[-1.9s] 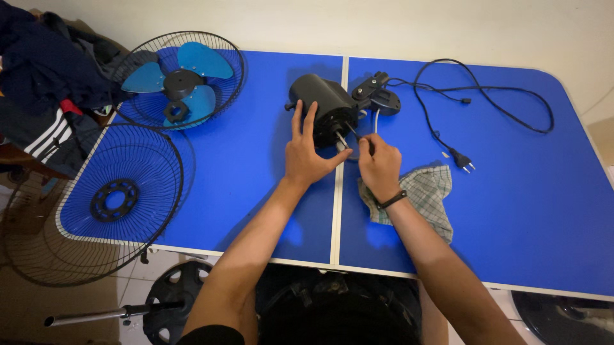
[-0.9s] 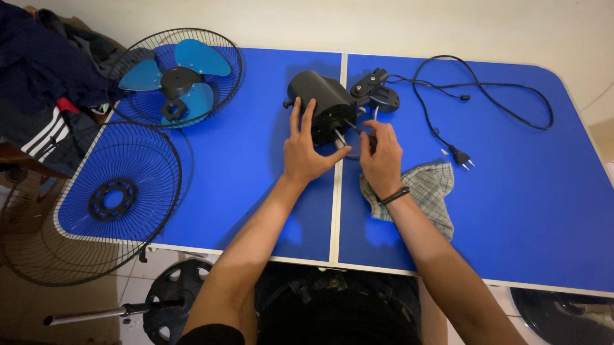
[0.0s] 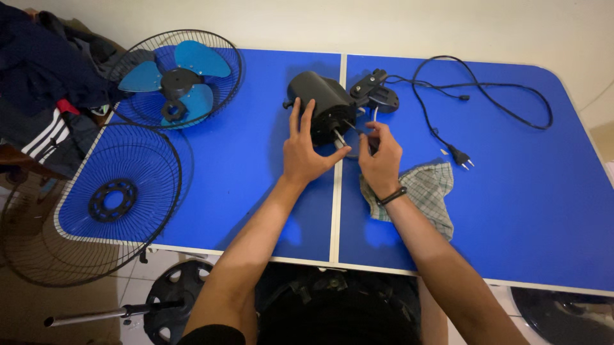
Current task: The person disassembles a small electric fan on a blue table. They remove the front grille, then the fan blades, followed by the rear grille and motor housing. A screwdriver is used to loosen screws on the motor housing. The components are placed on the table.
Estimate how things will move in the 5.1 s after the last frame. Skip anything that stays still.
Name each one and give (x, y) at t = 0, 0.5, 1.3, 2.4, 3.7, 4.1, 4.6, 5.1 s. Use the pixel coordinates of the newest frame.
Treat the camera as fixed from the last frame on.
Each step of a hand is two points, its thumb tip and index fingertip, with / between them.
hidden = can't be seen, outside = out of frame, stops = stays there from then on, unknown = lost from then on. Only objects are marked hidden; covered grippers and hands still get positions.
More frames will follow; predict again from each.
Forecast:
right hand: (364, 136)/(367, 128) (362, 134)/(367, 133) (356, 137)/(370, 138) (357, 137)/(366, 141) (358, 136)/(367, 129) stops

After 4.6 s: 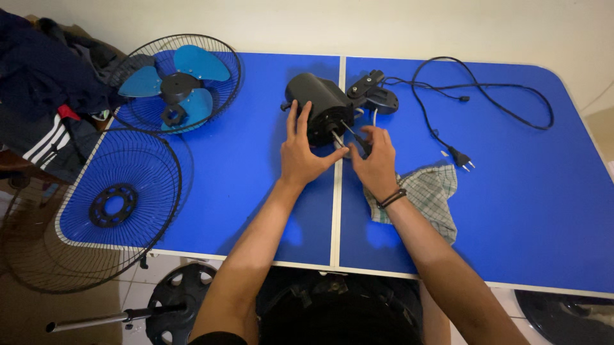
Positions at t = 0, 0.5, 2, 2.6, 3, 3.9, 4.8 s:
right hand: (354, 145)/(363, 129) (360, 135)/(365, 130) (360, 144)/(366, 138) (361, 143)/(368, 133) (357, 148)/(360, 134) (364, 137)/(369, 130) (367, 142)/(367, 151)

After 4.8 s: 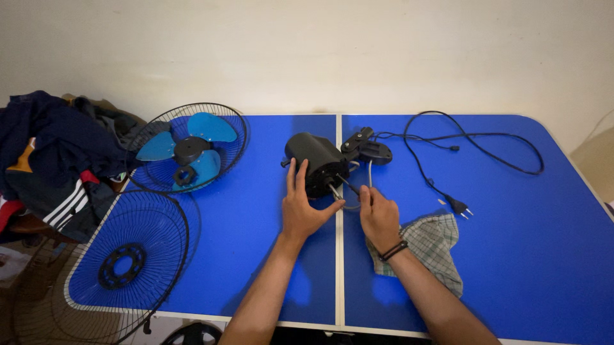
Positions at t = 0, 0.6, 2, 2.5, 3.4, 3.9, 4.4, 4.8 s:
right hand: (361, 189)/(363, 197) (359, 189)/(362, 191) (357, 186)/(363, 195) (352, 193)/(359, 188) (351, 193)/(349, 186) (345, 195)/(351, 184) stops

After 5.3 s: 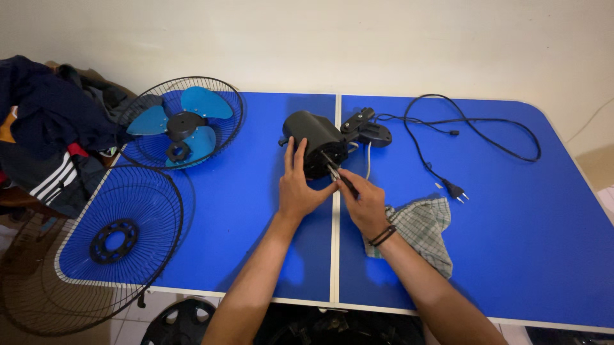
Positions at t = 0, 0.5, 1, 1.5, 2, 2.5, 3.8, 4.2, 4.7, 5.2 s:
black-handled screwdriver: (342, 177) (339, 171) (338, 171) (336, 170) (338, 163) (340, 161) (345, 161) (336, 172) stops
left hand: (340, 180)/(303, 137) (339, 182)/(302, 137) (339, 183)/(302, 137) (336, 177)/(302, 136) (336, 176)/(303, 137) (334, 175)/(303, 137) (315, 167)/(302, 137) stops
right hand: (338, 182)/(340, 168) (337, 177)/(341, 166) (339, 174)/(341, 164) (331, 169)/(334, 167) (337, 165)/(337, 153) (341, 165)/(350, 150) (350, 170)/(357, 158) (334, 180)/(339, 167) (341, 178)/(346, 163) (333, 180)/(339, 166)

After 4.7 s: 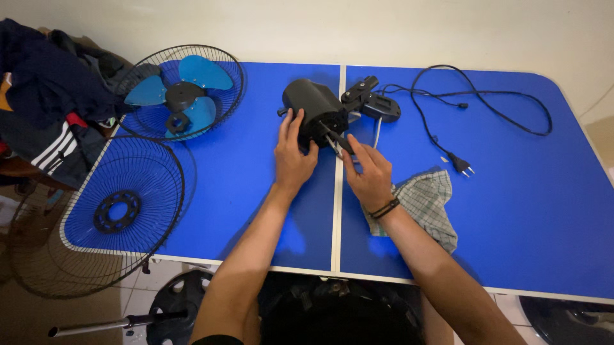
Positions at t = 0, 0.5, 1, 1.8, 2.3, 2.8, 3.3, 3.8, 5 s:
left hand: (312, 140)/(300, 109) (315, 140)/(304, 110) (315, 141)/(302, 109) (315, 141)/(304, 109) (316, 142)/(304, 108) (315, 142)/(305, 108) (316, 142)/(304, 109) (314, 131)/(293, 119) (331, 133)/(333, 152)
right hand: (345, 150)/(350, 135) (336, 153)/(343, 138) (340, 150)/(349, 139) (336, 152)/(341, 139) (341, 142)/(343, 137) (337, 148)/(338, 133) (338, 145)/(342, 132) (339, 148)/(340, 138) (332, 150)/(339, 152)

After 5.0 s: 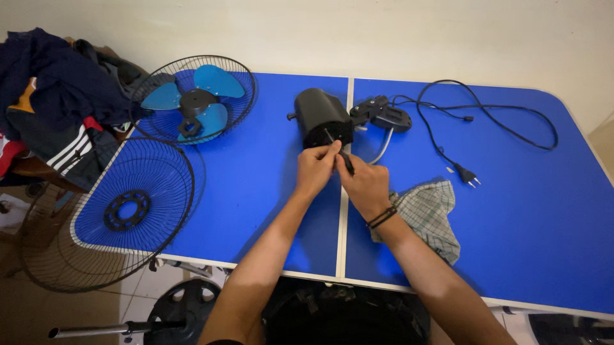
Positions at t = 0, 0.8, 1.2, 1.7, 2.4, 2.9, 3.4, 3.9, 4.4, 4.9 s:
black-handled screwdriver: (342, 154) (337, 149) (337, 149) (339, 149) (336, 149) (338, 144) stops
left hand: (338, 142)/(339, 161) (330, 140)/(342, 152) (330, 141)/(343, 149) (333, 140)/(340, 151) (330, 142)/(345, 150) (329, 141)/(342, 146) (330, 146)/(340, 149) stops
right hand: (338, 157)/(345, 160) (339, 161)/(330, 150) (338, 153)/(345, 151) (336, 155)/(341, 146) (333, 153)/(340, 146) (336, 150)/(341, 143) (332, 142)/(335, 145) (336, 150)/(337, 137) (329, 141)/(341, 147) (332, 145)/(335, 136)

